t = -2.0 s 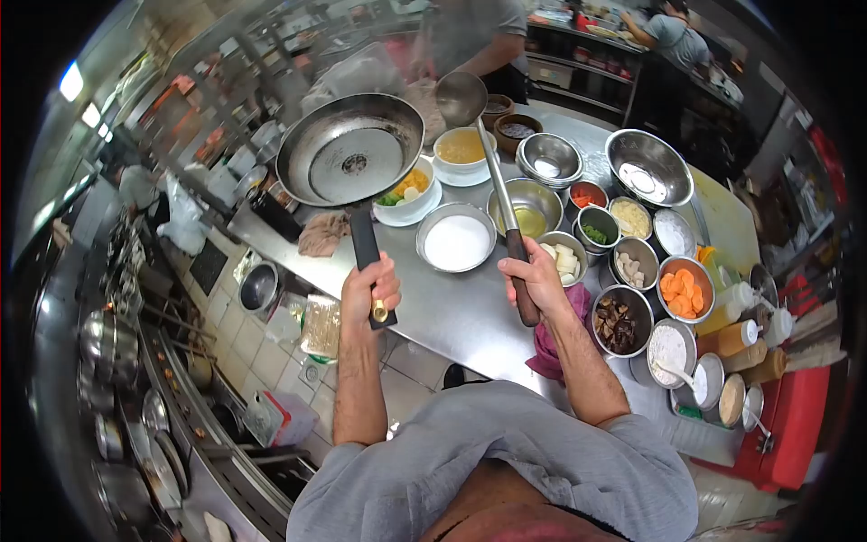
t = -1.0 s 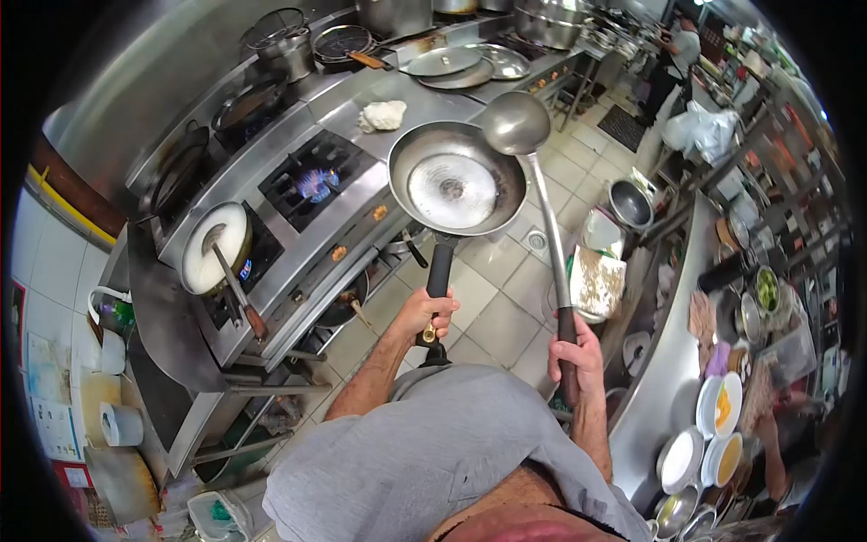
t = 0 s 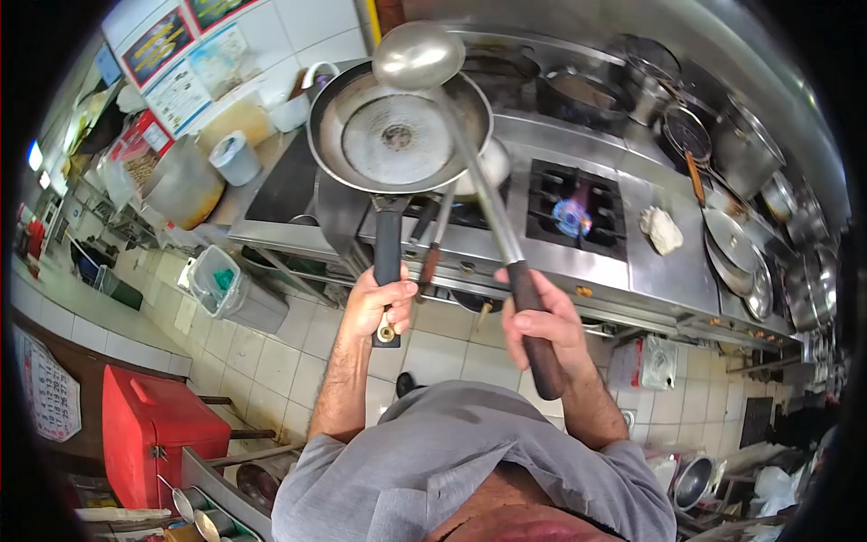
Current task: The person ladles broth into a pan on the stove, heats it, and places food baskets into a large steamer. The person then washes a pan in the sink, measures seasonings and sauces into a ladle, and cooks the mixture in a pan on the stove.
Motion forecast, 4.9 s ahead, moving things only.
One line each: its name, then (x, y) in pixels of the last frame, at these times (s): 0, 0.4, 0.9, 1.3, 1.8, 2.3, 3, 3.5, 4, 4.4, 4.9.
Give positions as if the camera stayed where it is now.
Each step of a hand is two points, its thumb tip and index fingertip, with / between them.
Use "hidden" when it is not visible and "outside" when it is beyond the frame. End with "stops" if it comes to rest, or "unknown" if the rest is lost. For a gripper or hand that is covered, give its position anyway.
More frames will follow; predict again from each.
worn steel frying pan with black handle: (400, 130) (249, 166) (260, 189) (296, 167) (314, 150) (315, 138) (286, 149) (222, 135) (575, 127) (729, 203) (767, 205)
steel ladle with dark handle: (482, 190) (247, 214) (257, 228) (285, 193) (301, 176) (288, 158) (272, 190) (418, 318) (695, 337) (812, 248) (805, 180)
left hand: (413, 285)/(405, 276) (253, 265)/(256, 263) (252, 267)/(255, 267) (264, 226)/(269, 228) (281, 201)/(281, 203) (296, 190)/(294, 192) (268, 208)/(263, 211) (248, 203)/(242, 212) (502, 260)/(504, 250) (676, 284)/(672, 275) (749, 268)/(746, 262)
right hand: (518, 319)/(501, 275) (231, 280)/(249, 278) (283, 112)/(288, 117) (355, 95)/(373, 98) (348, 108)/(365, 101) (276, 177)/(286, 176) (266, 270)/(276, 242) (355, 410)/(391, 400) (624, 404)/(642, 386) (796, 292)/(798, 281) (799, 192)/(800, 190)

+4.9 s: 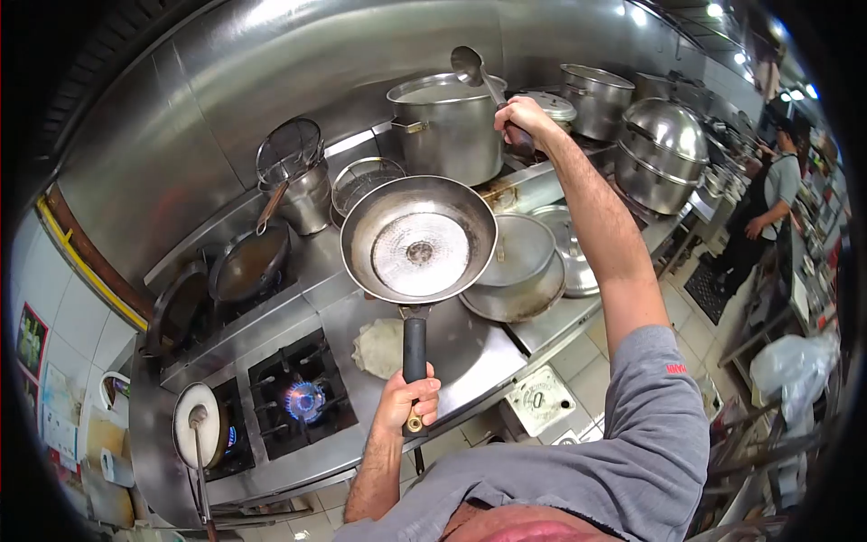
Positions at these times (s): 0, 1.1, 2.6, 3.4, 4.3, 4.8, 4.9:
worn steel frying pan with black handle: (419, 241) (458, 141) stops
steel ladle with dark handle: (493, 92) (487, 54) (480, 71) (530, 103) (473, 83) (485, 61) (492, 56)
left hand: (435, 382)/(428, 375) (497, 204)/(491, 206) (492, 188)/(486, 194) (500, 184)/(487, 191) (501, 185)/(495, 191) stops
right hand: (496, 123)/(498, 116) (506, 17)/(505, 25) (490, 41)/(489, 48) (573, 104)/(569, 120) (475, 66)/(483, 74) (503, 20)/(505, 30) (517, 21)/(516, 32)

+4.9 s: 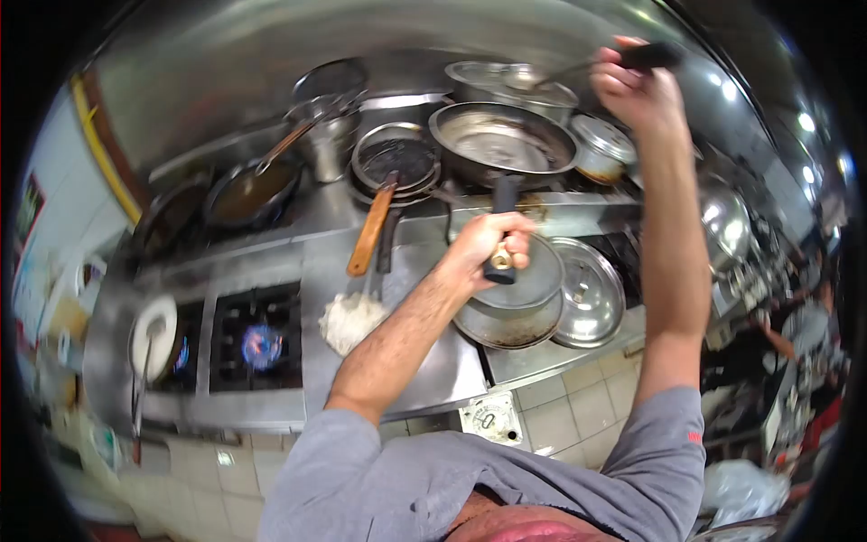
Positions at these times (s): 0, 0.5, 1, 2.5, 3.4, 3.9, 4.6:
worn steel frying pan with black handle: (503, 142) (433, 197) (262, 305) (257, 319) stops
steel ladle with dark handle: (576, 68) (501, 217) (284, 410) (380, 357) stops
steel ladle with brown wooden handle: (144, 379) (144, 379) (144, 379) (157, 388) (157, 386) (148, 396) (131, 408)
small stove knob: hidden hidden hidden (180, 436) (174, 419) (173, 419) hidden
left hand: (531, 222)/(517, 225) (419, 349)/(411, 354) (251, 468)/(245, 464) (174, 436)/(184, 435) (172, 415)/(173, 416) (171, 416)/(173, 419) (134, 407)/(135, 412)
right hand: (620, 41)/(615, 53) (631, 272)/(541, 290) (305, 537)/(304, 480) (126, 442)/(133, 419) (121, 416)/(127, 416) (114, 422)/(118, 423) (101, 436)/(102, 430)

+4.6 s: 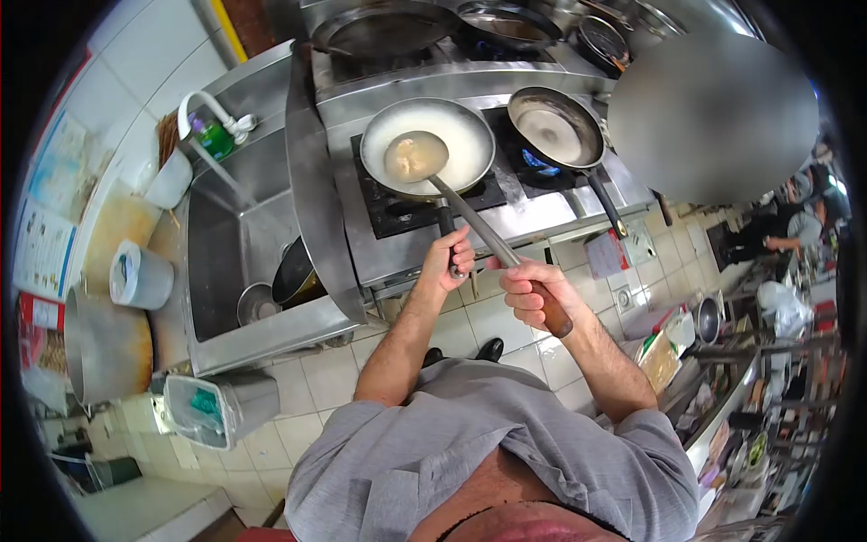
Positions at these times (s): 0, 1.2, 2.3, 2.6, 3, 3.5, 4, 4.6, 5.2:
dark nonstick wok pan: (427, 149) (500, 232) (706, 453) (714, 469) (710, 471) (710, 465) stops
steel ladle with brown wooden handle: (475, 225) (694, 518) outside (738, 527) (726, 539) (713, 537) (721, 520) (751, 504) (753, 516)
left hand: (463, 229)/(459, 240) (495, 383)/(494, 383) (664, 479)/(667, 478) (683, 477)/(686, 476) (685, 481)/(687, 479) (687, 479)/(689, 474) stops
right hand: (515, 268)/(494, 264) (613, 473)/(602, 461) outside outside/(705, 537) outside (681, 539)/(678, 539) (671, 541)/(677, 537) (703, 508)/(699, 500) (712, 529)/(713, 519)

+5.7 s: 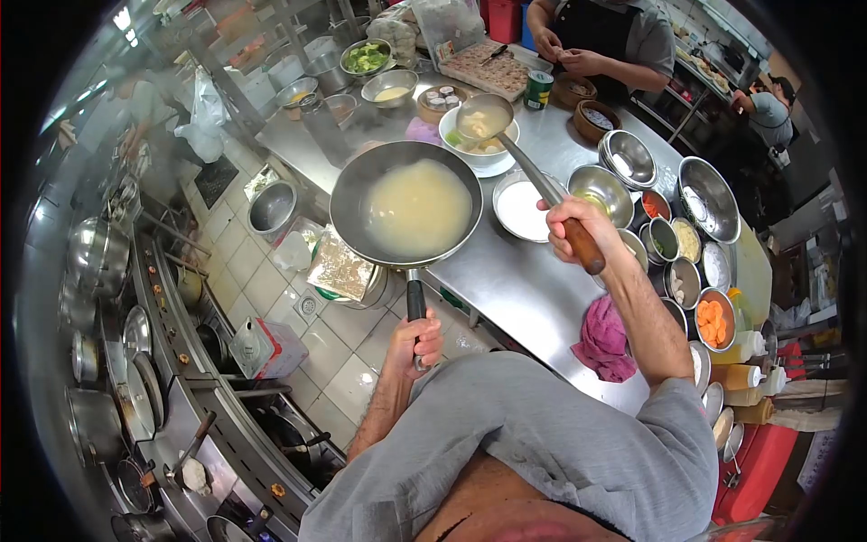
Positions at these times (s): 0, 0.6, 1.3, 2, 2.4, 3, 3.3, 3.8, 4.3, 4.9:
dark nonstick wok pan: (406, 205) (401, 203) (398, 207) (416, 200) (412, 206) (404, 213) (400, 215) (402, 217) (402, 221) (393, 218)
steel ladle with brown wooden handle: (531, 173) (528, 180) (490, 256) (517, 188) (536, 164) (537, 168) (507, 203) (476, 255) (487, 270) (478, 269)
left hand: (433, 321)/(431, 315) (432, 320)/(425, 315) (433, 317)/(427, 311) (446, 319)/(439, 315) (444, 326)/(436, 323) (435, 331)/(431, 327) (434, 331)/(426, 330) (436, 335)/(427, 332) (435, 335)/(428, 332) (428, 331)/(423, 327)
right hand: (556, 213)/(544, 208) (574, 260)/(572, 230) (549, 287)/(526, 286) (578, 223)/(549, 222) (565, 192)/(552, 192) (558, 235)/(560, 208) (574, 288)/(565, 244) (564, 312)/(535, 272) (579, 326)/(551, 288) (575, 329)/(549, 288)

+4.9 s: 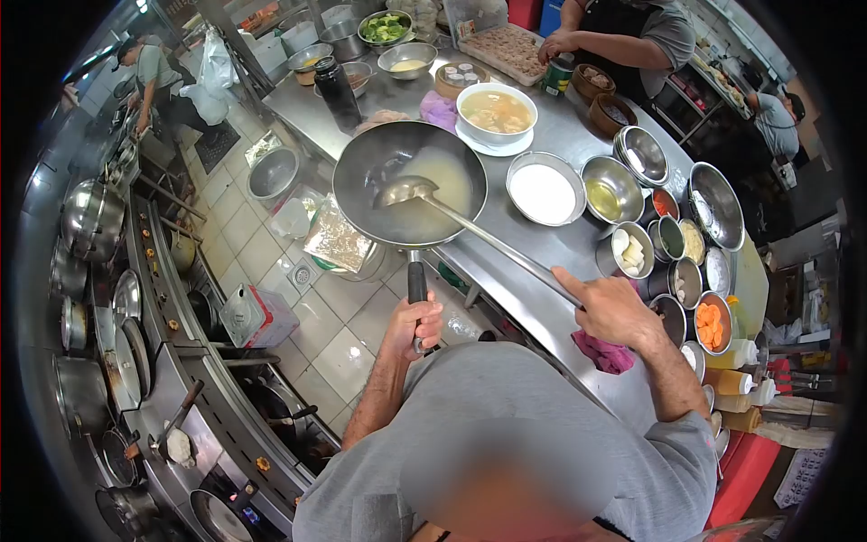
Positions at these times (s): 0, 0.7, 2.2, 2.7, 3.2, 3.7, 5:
dark nonstick wok pan: (409, 184) (403, 180) (407, 213) (378, 260) (311, 426) outside outside
steel ladle with brown wooden handle: (494, 244) (509, 242) (569, 147) (543, 152) (383, 414) outside outside
left hand: (436, 305)/(432, 300) (437, 304)/(428, 301) (460, 351)/(446, 351) (460, 394)/(448, 396) (447, 531)/(439, 530) outside outside
right hand: (588, 314)/(564, 270) (561, 323)/(552, 287) (596, 193)/(590, 178) (596, 245)/(592, 205) (478, 500)/(444, 484) outside outside

